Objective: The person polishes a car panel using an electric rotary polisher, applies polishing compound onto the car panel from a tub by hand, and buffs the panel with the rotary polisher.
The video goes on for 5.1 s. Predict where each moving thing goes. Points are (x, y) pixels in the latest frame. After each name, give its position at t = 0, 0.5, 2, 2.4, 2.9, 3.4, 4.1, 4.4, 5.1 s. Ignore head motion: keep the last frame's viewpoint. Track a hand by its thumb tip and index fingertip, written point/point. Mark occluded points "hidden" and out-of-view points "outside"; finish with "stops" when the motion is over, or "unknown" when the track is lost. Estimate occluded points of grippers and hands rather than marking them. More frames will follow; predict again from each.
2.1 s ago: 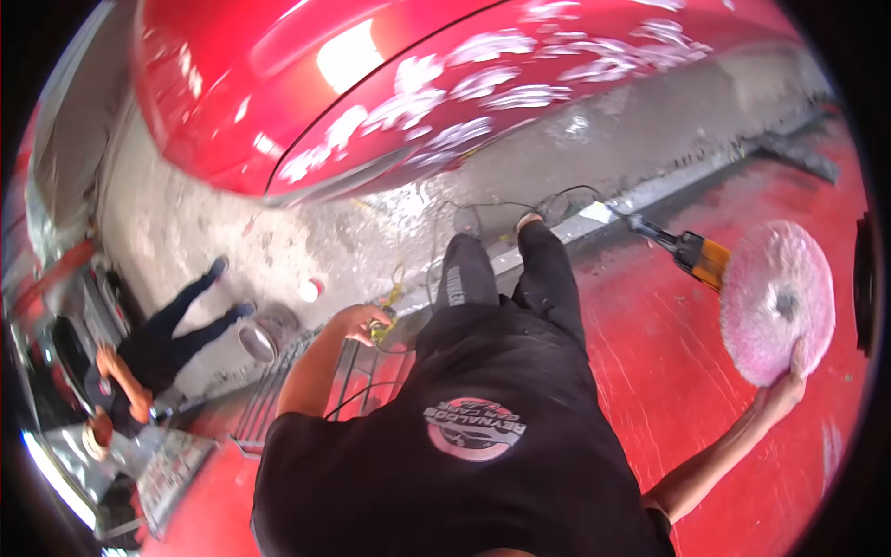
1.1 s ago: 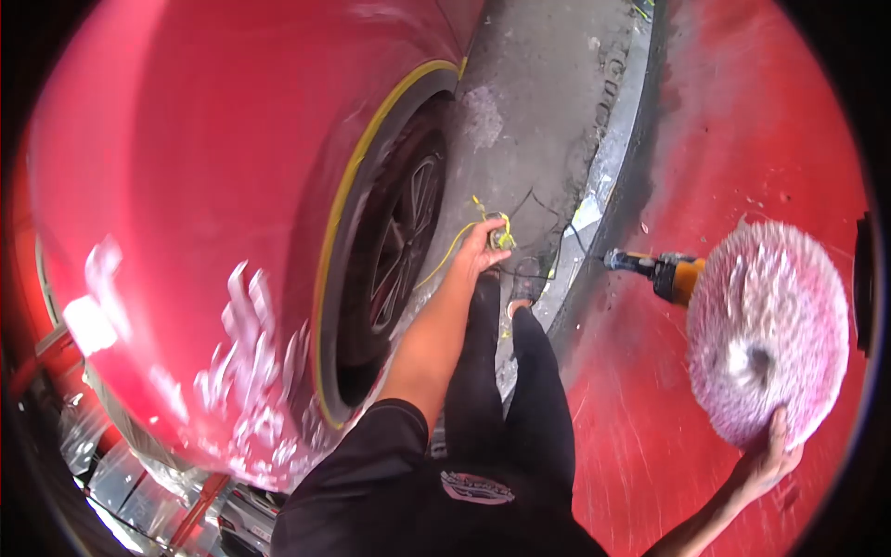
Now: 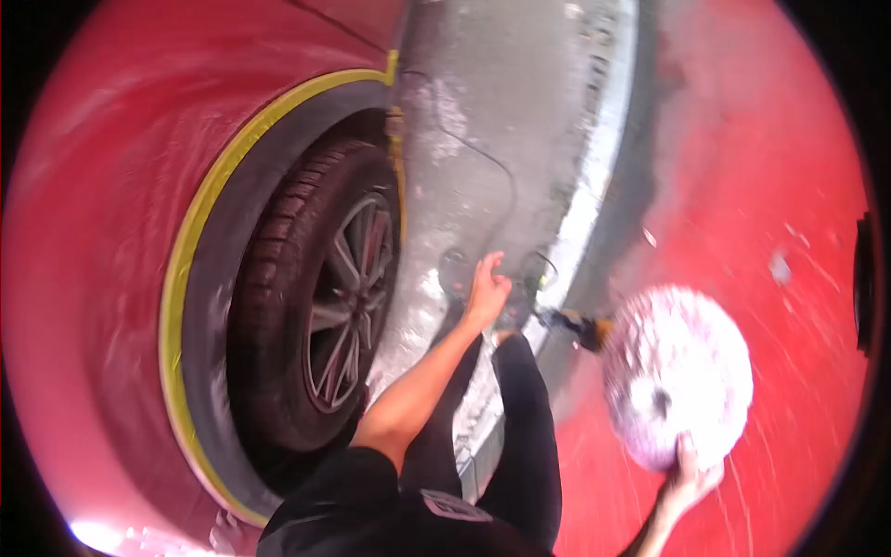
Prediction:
yellow rotary polisher with wool pad: (643, 359) outside hidden hidden hidden hidden hidden outside (314, 553)
left hand: (499, 275)/(494, 244) (614, 505)/(639, 456) unknown

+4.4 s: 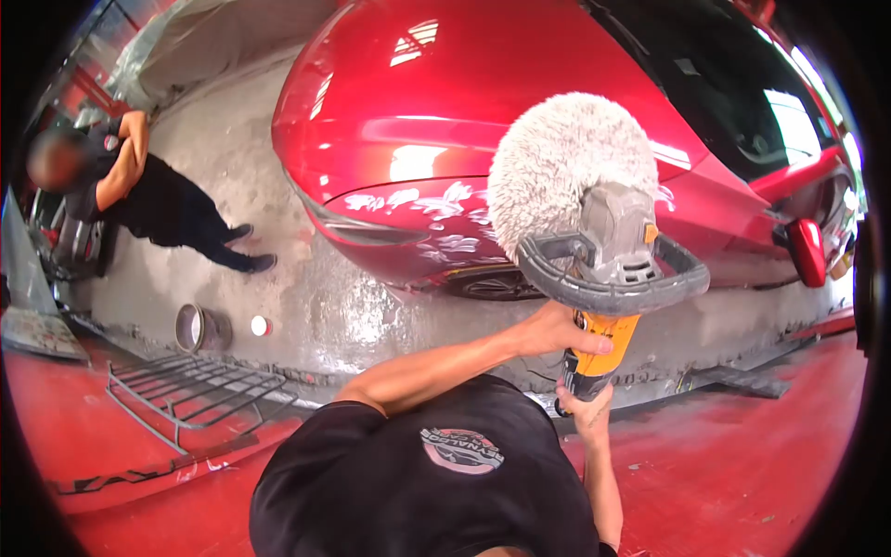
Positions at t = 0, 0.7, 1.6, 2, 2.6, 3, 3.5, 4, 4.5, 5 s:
yellow rotary polisher with wool pad: (610, 265) (441, 282) (440, 260) (370, 242) (421, 256) (327, 245) (397, 239) (314, 232) (447, 241) (334, 248)
left hand: (607, 346)/(622, 296) (464, 317)/(472, 298) (406, 259)/(395, 268) (333, 244)/(332, 252) (383, 249)/(373, 262) (294, 242)/(295, 249) (356, 221)/(354, 232) (284, 225)/(286, 235) (408, 217)/(404, 225) (294, 238)/(297, 243)
right hand: (557, 389)/(565, 376) (492, 381)/(500, 375) (496, 355)/(506, 346) (427, 329)/(449, 317) (463, 356)/(485, 344) (388, 329)/(413, 316) (436, 356)/(463, 353) (369, 318)/(389, 310) (495, 365)/(514, 370) (387, 341)/(407, 333)

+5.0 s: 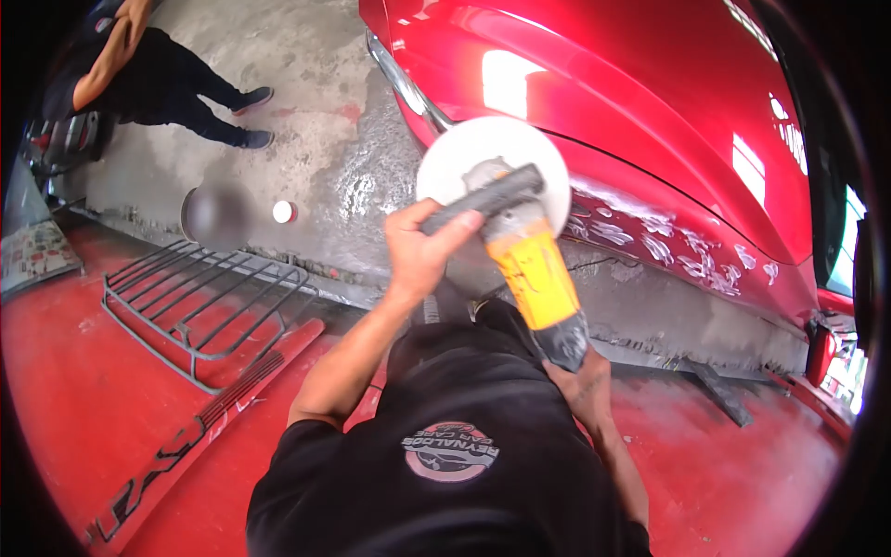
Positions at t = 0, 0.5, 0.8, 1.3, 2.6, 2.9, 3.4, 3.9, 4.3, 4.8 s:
yellow rotary polisher with wool pad: (515, 228) (526, 231) (471, 210) (460, 208) (682, 290) (573, 237) (543, 225) (662, 287) (479, 193) (649, 274)
left hand: (477, 212)/(468, 213) (478, 198)/(475, 207) (422, 178)/(422, 192) (415, 190)/(410, 202) (698, 265)/(678, 253) (546, 202)/(534, 217) (503, 202)/(493, 215) (682, 272)/(649, 265) (415, 175)/(417, 202) (654, 258)/(637, 252)
right hand: (550, 359)/(567, 348) (538, 374)/(557, 369) (509, 355)/(531, 341) (508, 341)/(526, 324) (635, 417)/(637, 427) (579, 383)/(584, 376) (567, 359)/(578, 346) (613, 387)/(615, 394) (536, 323)/(550, 307) (619, 390)/(622, 389)

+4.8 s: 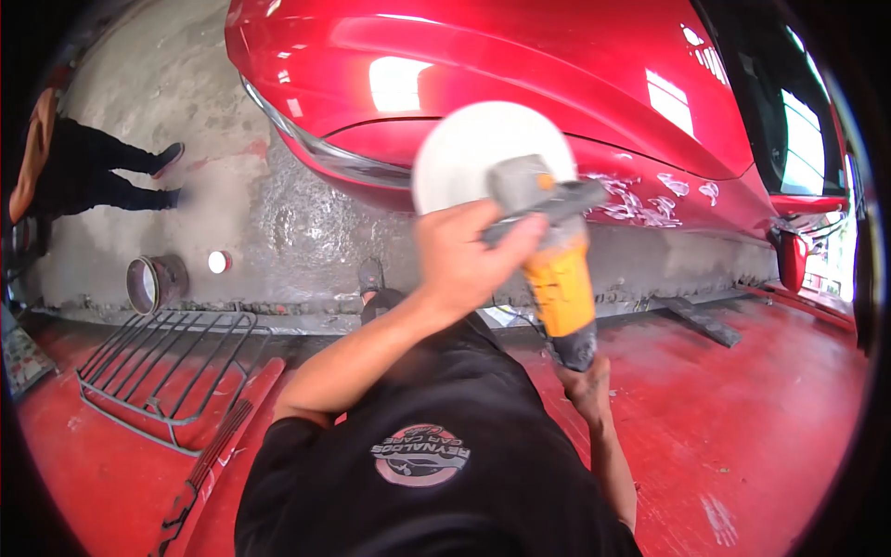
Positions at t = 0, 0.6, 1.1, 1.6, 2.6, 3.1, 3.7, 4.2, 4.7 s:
yellow rotary polisher with wool pad: (547, 234) (426, 219) (452, 233) (390, 228) (413, 243) (350, 230) (524, 265) (432, 246) (424, 240)
left hand: (530, 217)/(512, 217) (359, 217)/(354, 244) (397, 239)/(390, 258) (316, 229)/(324, 263) (346, 245)/(350, 277) (278, 233)/(284, 265) (486, 270)/(471, 290) (384, 280)/(391, 297) (373, 278)/(384, 280)
right hand: (558, 361)/(563, 358) (489, 335)/(497, 318) (504, 336)/(511, 316) (468, 324)/(479, 308) (481, 341)/(488, 322) (431, 314)/(440, 292) (531, 339)/(537, 324) (501, 302)/(505, 282) (491, 288)/(497, 270)

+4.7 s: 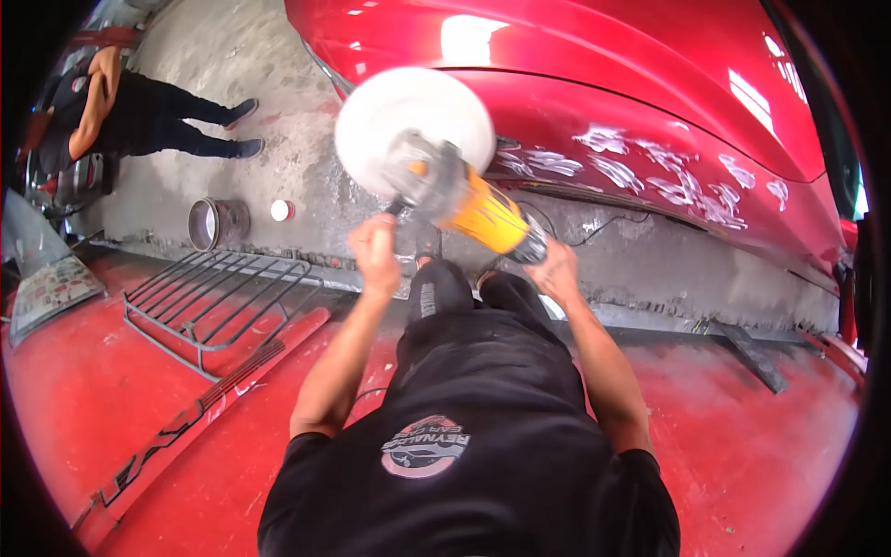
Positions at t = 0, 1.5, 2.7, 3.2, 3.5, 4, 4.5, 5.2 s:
yellow rotary polisher with wool pad: (452, 192) (519, 202) (534, 213) (462, 200) (412, 188) (405, 185) (361, 156) (375, 151)
left hand: (387, 219)/(399, 224) (464, 206)/(466, 224) (471, 200)/(477, 221) (388, 188)/(384, 224) (336, 174)/(336, 210) (324, 161)/(329, 198) (293, 131)/(302, 160) (302, 119)/(306, 147)
right hand: (525, 257)/(534, 240) (553, 274)/(563, 262) (565, 306)/(576, 291) (521, 309)/(534, 294) (493, 290)/(507, 274) (491, 307)/(511, 298) (422, 308)/(456, 306) (416, 323)/(451, 325)

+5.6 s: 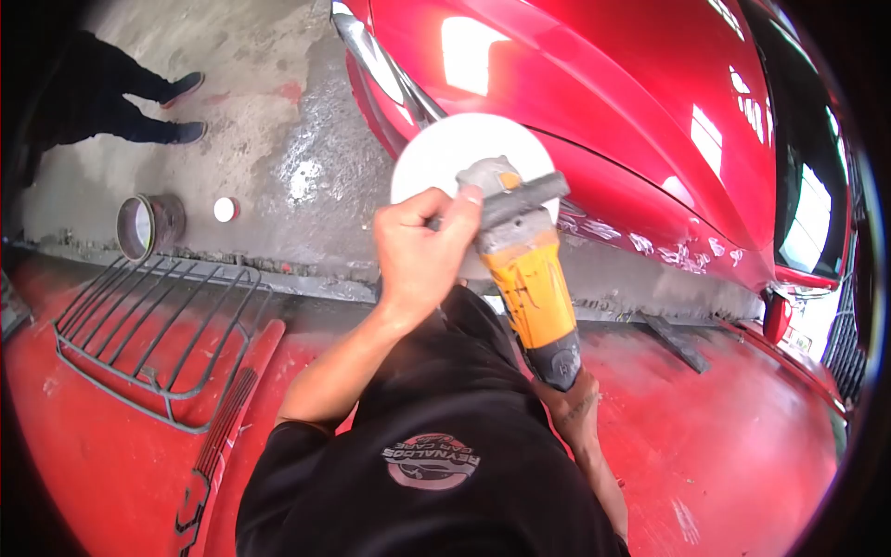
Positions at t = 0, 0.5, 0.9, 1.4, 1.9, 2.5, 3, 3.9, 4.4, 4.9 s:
yellow rotary polisher with wool pad: (512, 233) (553, 237) (626, 266) (641, 261) (699, 284) (646, 280) (584, 272) (563, 276) (479, 249) (579, 290)
left hand: (479, 190)/(469, 225) (533, 193)/(509, 233) (639, 242)/(615, 262) (665, 252)/(651, 238) (724, 280)/(716, 269) (671, 292)/(656, 291) (598, 302)/(573, 308) (542, 286)/(526, 316) (448, 255)/(446, 292) (579, 307)/(559, 322)
right hand: (540, 377)/(557, 371) (560, 378)/(567, 375) (602, 387)/(603, 387) (624, 392)/(625, 385) (673, 387)/(669, 387) (618, 375)/(619, 368) (573, 339)/(583, 325) (587, 349)/(594, 331) (533, 332)/(542, 313) (578, 350)/(582, 336)

